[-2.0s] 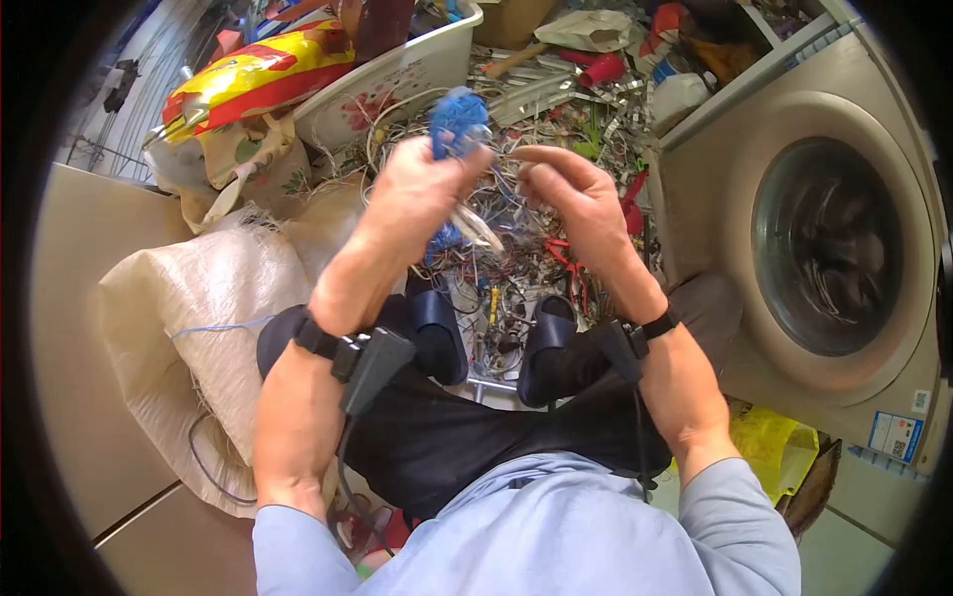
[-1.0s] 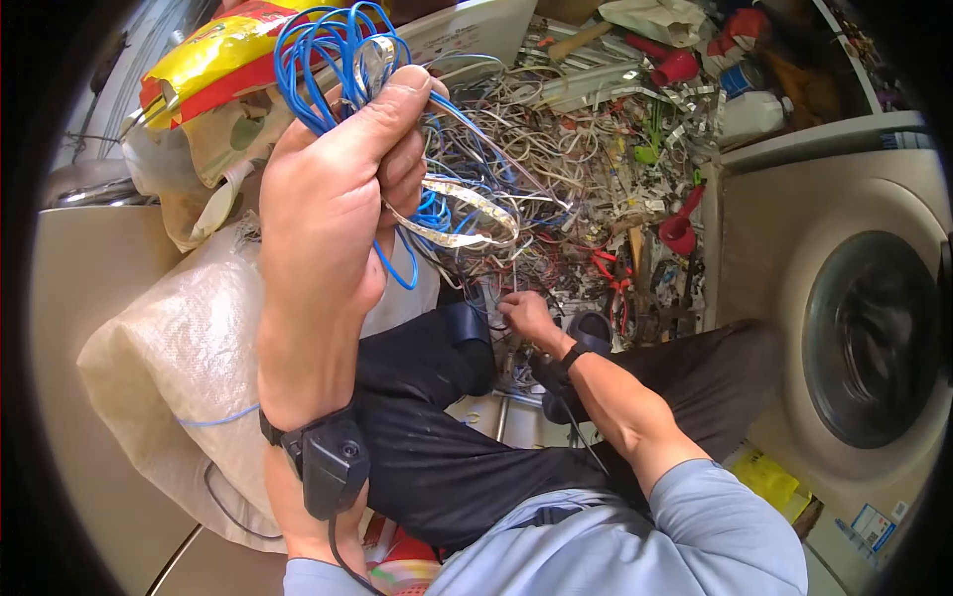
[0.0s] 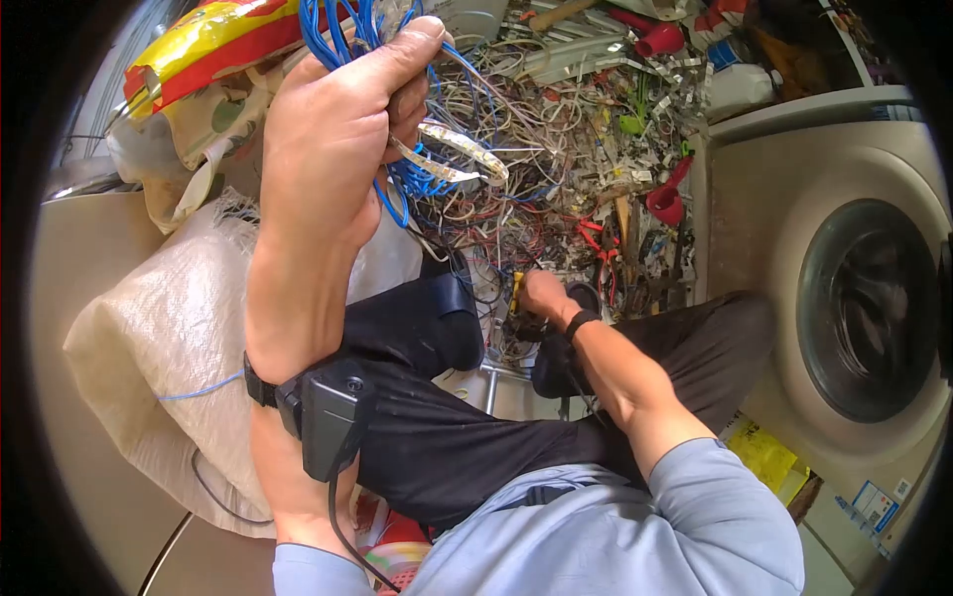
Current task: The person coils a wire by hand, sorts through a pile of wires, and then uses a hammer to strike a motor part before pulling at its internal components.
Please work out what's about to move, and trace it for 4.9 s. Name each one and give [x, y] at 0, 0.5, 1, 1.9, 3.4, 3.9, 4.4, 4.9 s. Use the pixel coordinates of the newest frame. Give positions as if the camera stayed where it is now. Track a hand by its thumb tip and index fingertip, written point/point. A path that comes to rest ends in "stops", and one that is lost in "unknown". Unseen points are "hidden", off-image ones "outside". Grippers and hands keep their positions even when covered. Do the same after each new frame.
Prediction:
coiled bundle of blue wire: [383, 92] [525, 141] [537, 203] [419, 219] [439, 182] [476, 169] [530, 189] [476, 161]
short dark wire scrap: hidden hidden hidden hidden [517, 335] [539, 331] [556, 201] hidden
left hand: [429, 28]/[426, 59] [554, 145]/[546, 157] [571, 170]/[583, 190] [439, 80]/[447, 112] [480, 102]/[479, 136] [545, 161]/[519, 193] [573, 190]/[567, 193] [505, 88]/[509, 109]
right hand: [519, 292]/[529, 289] [562, 243]/[555, 244] [571, 218]/[560, 200] [495, 363]/[509, 345] [514, 356]/[519, 356] [562, 344]/[566, 347] [563, 218]/[557, 210] [609, 99]/[557, 97]

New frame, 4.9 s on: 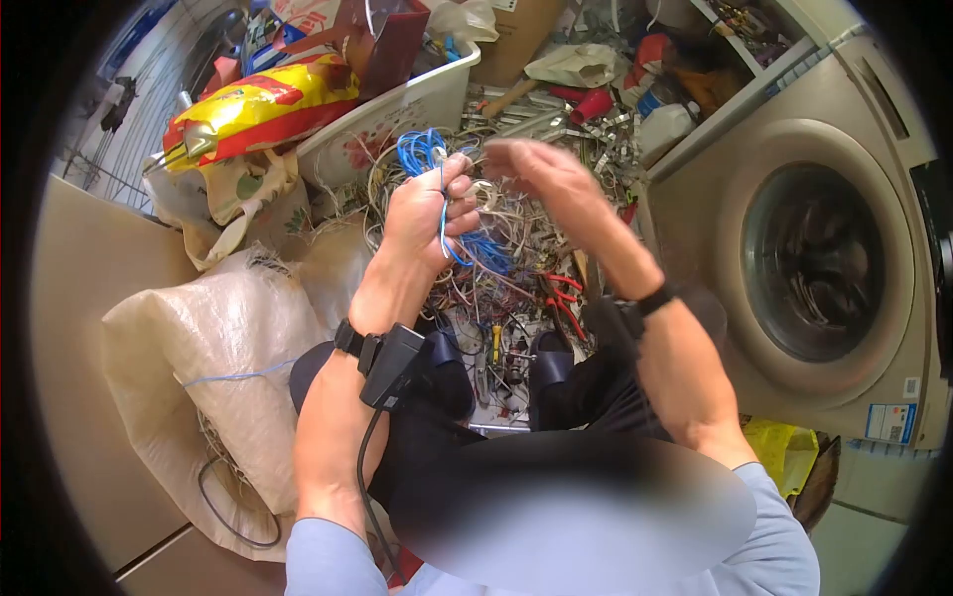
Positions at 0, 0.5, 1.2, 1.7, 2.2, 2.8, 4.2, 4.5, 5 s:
coiled bundle of blue wire: [442, 201] [505, 217] [483, 210] [465, 224] [440, 215] [470, 220] [190, 409] [192, 415] [194, 426]
left hand: [455, 156]/[459, 167] [528, 182]/[508, 217] [500, 159]/[507, 204] [466, 168]/[474, 195] [438, 153]/[447, 196] [489, 170]/[489, 197] [190, 438]/[156, 414] [185, 432]/[176, 401] [218, 490]/[217, 486]
right hand: [511, 149]/[488, 158] [527, 187]/[530, 188] [511, 209]/[518, 204] [491, 249]/[489, 243] [505, 274]/[501, 249] [533, 208]/[534, 200] [503, 301]/[506, 306] [492, 324]/[497, 317] [572, 256]/[572, 249]

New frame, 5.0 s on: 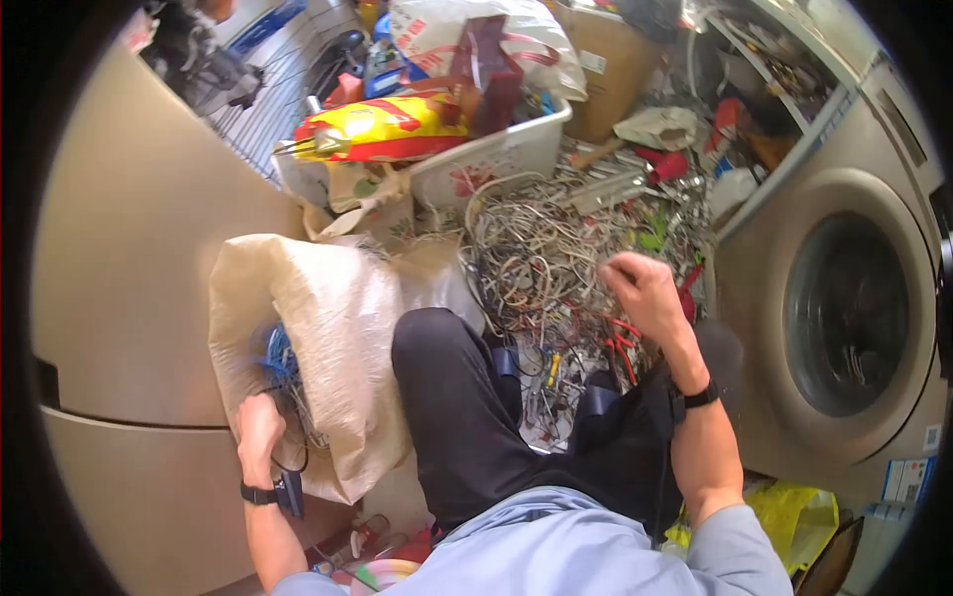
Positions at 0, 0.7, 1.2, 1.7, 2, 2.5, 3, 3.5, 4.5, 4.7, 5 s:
white cable with blue end: hidden hidden [543, 253] [636, 100] [633, 122] [597, 186] [575, 170] [524, 191] [514, 180] [518, 196] [526, 199]
tangle of white and grey wires: [529, 250] [529, 250] [529, 250] [529, 250] [529, 250] [529, 250] [529, 250] [529, 250] [563, 194] [551, 208] [534, 238]
left hand: [267, 410]/[268, 407] [529, 230]/[525, 209] [526, 180]/[516, 175] [578, 197]/[585, 184] [603, 227]/[612, 205] [601, 179]/[605, 195] [572, 147]/[582, 158] [525, 153]/[527, 155] [514, 139]/[514, 144] [528, 156]/[532, 148] [543, 170]/[543, 171]
right hand: [605, 272]/[608, 269] [607, 271]/[610, 272] [549, 262]/[550, 273] [656, 100]/[640, 105] [660, 137]/[643, 138] [655, 139]/[633, 148] [590, 202]/[581, 215] [623, 238]/[622, 245] [592, 145]/[581, 145] [573, 155]/[565, 158] [548, 162]/[543, 174]

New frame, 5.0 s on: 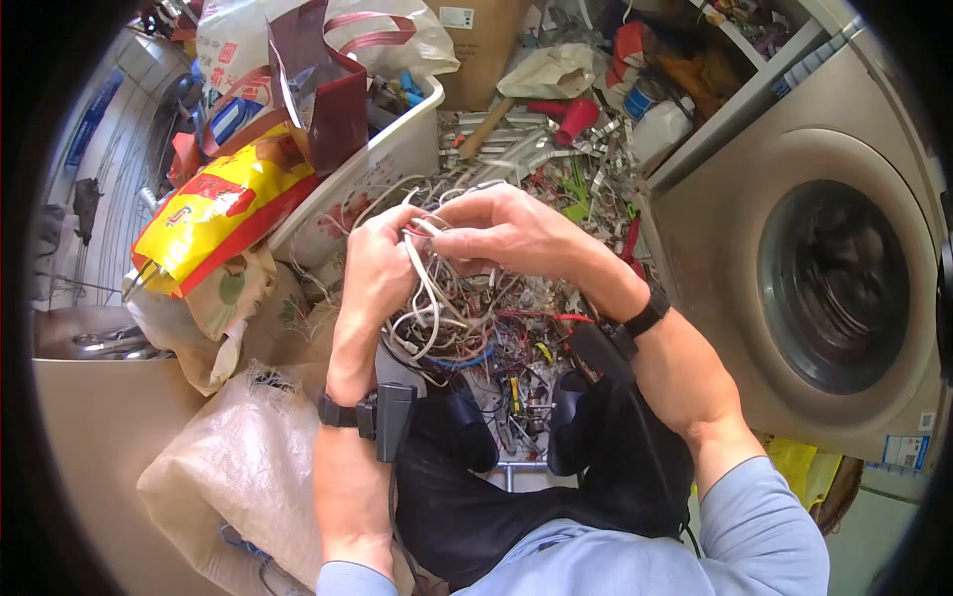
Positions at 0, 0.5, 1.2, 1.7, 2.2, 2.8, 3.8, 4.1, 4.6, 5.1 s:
white cable with blue end: [424, 298] [406, 275] [335, 305] [333, 307] [346, 308] [339, 318] [347, 317] [351, 321] stops
tangle of white and grey wires: [447, 291] [434, 255] [389, 248] [393, 241] [405, 239] stops
long red wire: hidden hidden hidden hidden hidden hidden hidden [516, 316] [492, 317] [503, 290]
left hand: [433, 229]/[433, 226] [387, 215]/[390, 202] [270, 224]/[273, 220] [252, 235]/[260, 233] [264, 236]/[274, 230] [255, 243]/[266, 235] [264, 233]/[275, 232] [271, 233]/[281, 228] [278, 227]/[288, 221] [281, 225]/[293, 219]
right hand: [440, 243]/[437, 257] [523, 200]/[522, 211] [678, 159]/[675, 167] [549, 268]/[549, 268] [507, 257]/[511, 254] [514, 256]/[519, 256] [537, 234]/[531, 244] [588, 221]/[579, 230] [503, 313]/[509, 311] [540, 274]/[542, 274]

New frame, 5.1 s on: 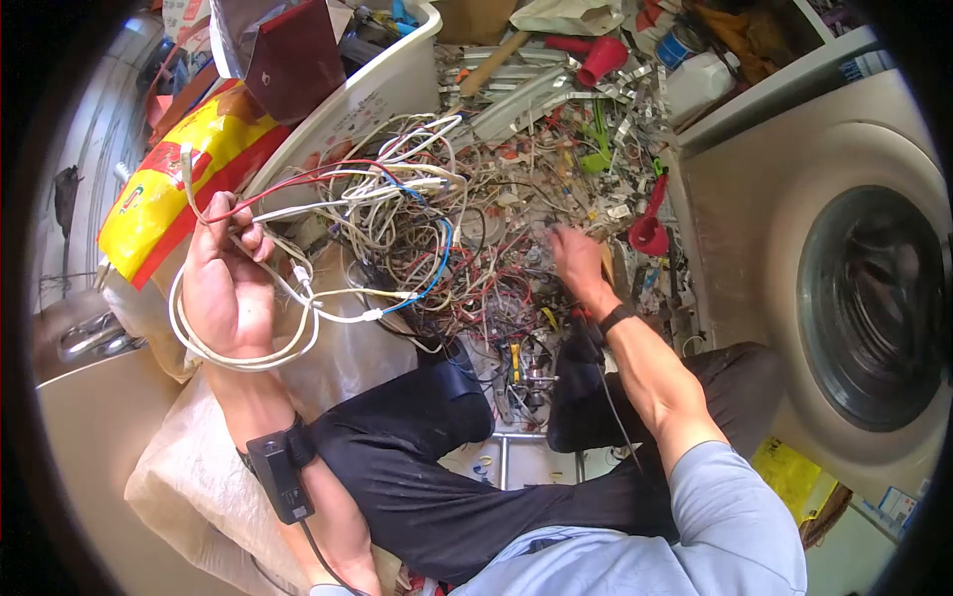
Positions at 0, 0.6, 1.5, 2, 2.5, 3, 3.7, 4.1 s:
white cable with blue end: [313, 308] [318, 304] [346, 316] [464, 361] hidden hidden hidden hidden
tangle of white and grey wires: [387, 201] [388, 204] [408, 197] [475, 228] [424, 219] stops
long red wire: [506, 250] [499, 269] [553, 292] [610, 328] [574, 343] [437, 393] hidden hidden
left hand: [212, 206]/[228, 195] [222, 201]/[239, 190] [290, 155]/[298, 153] [411, 256]/[424, 208] [536, 316]/[549, 262] [508, 398]/[477, 404] unknown
right hand: [550, 235]/[553, 234] [515, 267]/[521, 265] [568, 295]/[565, 295] [628, 324]/[618, 322] [548, 325]/[541, 327] [518, 425]/[452, 373] [454, 478]/[411, 413] [445, 445]/[423, 398]

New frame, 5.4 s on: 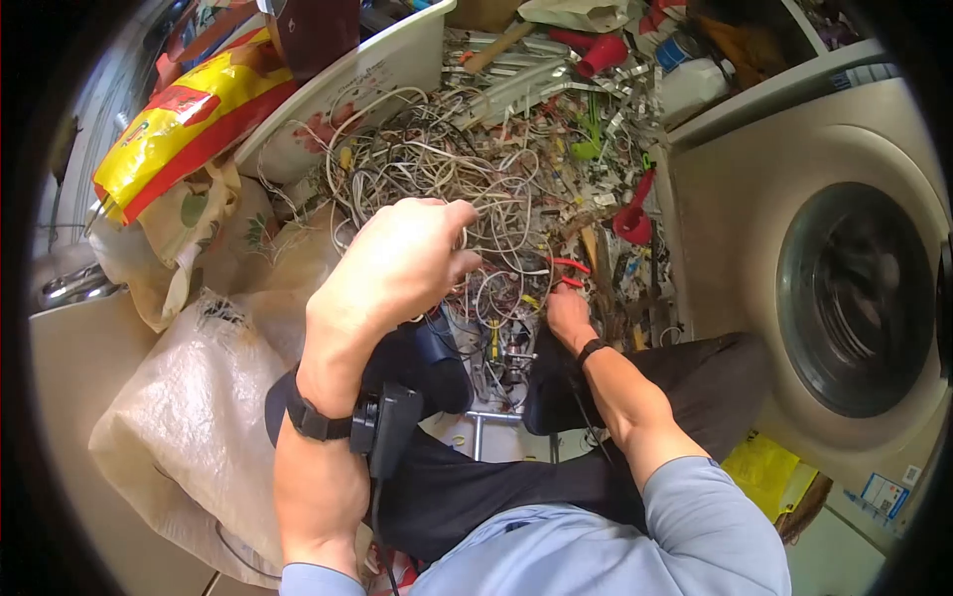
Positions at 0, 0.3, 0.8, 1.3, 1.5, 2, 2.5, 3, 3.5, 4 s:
short thin red wire: hidden [559, 276] [546, 177] [317, 83] [307, 101] [293, 101] [311, 85] [332, 76] [456, 119] [506, 162]
thin blue and brown wires: hidden hidden hidden hidden hidden [497, 256] [517, 223] [556, 184] [523, 168] [538, 146]
left hand: [463, 263]/[464, 223] [460, 235]/[454, 192] [530, 201]/[535, 216] [242, 93]/[280, 81] [269, 87]/[307, 84] [257, 88]/[294, 84] [288, 77]/[319, 81] [339, 69]/[363, 86] [455, 119]/[472, 120] [510, 174]/[518, 154]
right hand: [552, 301]/[553, 302] [555, 289]/[552, 285] [570, 181]/[559, 178] [467, 318]/[466, 305] [463, 318]/[455, 294] [498, 237]/[500, 241] [523, 223]/[525, 228] [566, 189]/[560, 201] [536, 182]/[526, 196] [551, 147]/[535, 149]

